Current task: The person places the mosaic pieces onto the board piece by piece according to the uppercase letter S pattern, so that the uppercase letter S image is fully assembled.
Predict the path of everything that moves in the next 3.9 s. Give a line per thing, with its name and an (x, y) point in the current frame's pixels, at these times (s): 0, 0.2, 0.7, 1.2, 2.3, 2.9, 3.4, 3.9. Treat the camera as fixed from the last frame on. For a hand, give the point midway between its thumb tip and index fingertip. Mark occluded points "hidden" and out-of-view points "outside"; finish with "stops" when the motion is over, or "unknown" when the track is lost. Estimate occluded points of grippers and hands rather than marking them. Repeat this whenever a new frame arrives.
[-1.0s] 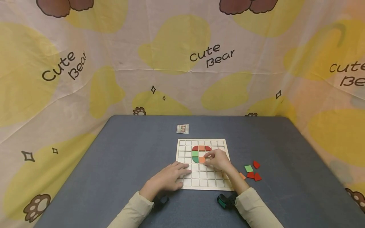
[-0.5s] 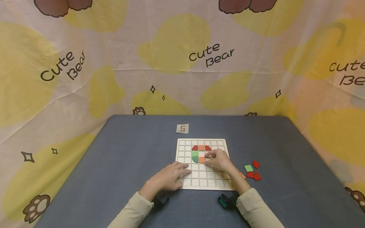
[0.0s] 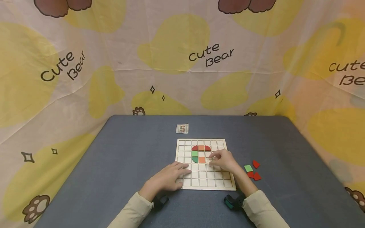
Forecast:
red quarter-circle mosaic tile: (251, 175) (251, 175) (251, 175) (251, 175) (251, 175) (250, 174) (246, 169) (246, 168)
right hand: (207, 162) (210, 162) (218, 165) (225, 167) (240, 171) (248, 175) (244, 171) (245, 170)

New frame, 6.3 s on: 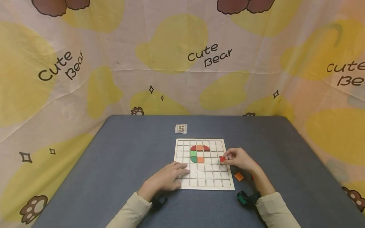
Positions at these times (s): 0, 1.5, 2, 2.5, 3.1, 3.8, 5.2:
red quarter-circle mosaic tile: (222, 159) (210, 158) (208, 159) stops
right hand: (222, 162) (208, 161) (207, 161) (207, 161) (206, 162) (206, 162) (222, 162)

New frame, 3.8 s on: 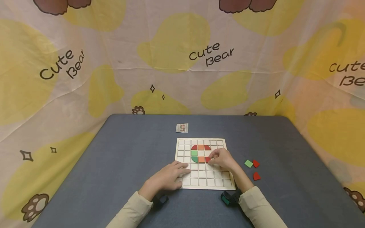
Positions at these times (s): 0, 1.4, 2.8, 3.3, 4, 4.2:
right hand: (207, 162) (223, 161) (244, 165) (247, 166) stops

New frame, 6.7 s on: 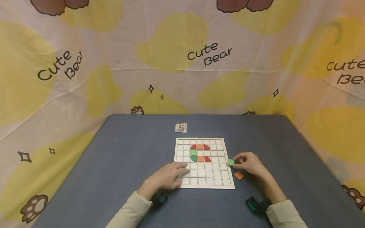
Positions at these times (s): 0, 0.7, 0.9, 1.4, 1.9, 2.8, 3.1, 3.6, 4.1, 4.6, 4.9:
light green square mosaic tile: (231, 162) (222, 163) (219, 163) (214, 164) (210, 165) stops
right hand: (231, 164) (223, 165) (220, 165) (215, 166) (211, 167) (209, 167) (209, 167) (209, 167) (211, 165) (221, 164) (228, 163)

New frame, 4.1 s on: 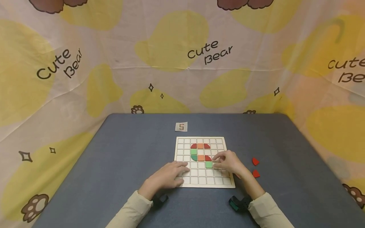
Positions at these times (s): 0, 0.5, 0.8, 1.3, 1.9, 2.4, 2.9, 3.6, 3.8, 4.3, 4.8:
red quarter-circle mosaic tile: (255, 161) (255, 161) hidden hidden hidden (256, 161) (255, 161) (248, 161) (245, 162) stops
right hand: (212, 164) (222, 163) (229, 162) (239, 160) (247, 160) (253, 164) (253, 164) (246, 164) (244, 165) stops

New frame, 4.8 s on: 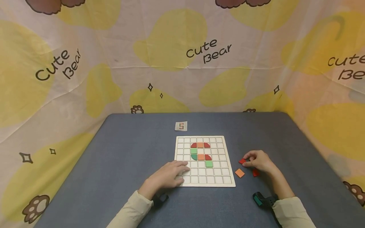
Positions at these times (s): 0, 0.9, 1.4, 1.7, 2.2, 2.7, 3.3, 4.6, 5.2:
red quarter-circle mosaic tile: (242, 161) (238, 161) (231, 163) (227, 164) (223, 166) (218, 168) (213, 171) (209, 171) (209, 171)
right hand: (242, 164) (236, 163) (229, 164) (225, 165) (220, 167) (216, 169) (211, 172) (208, 173) (207, 172)

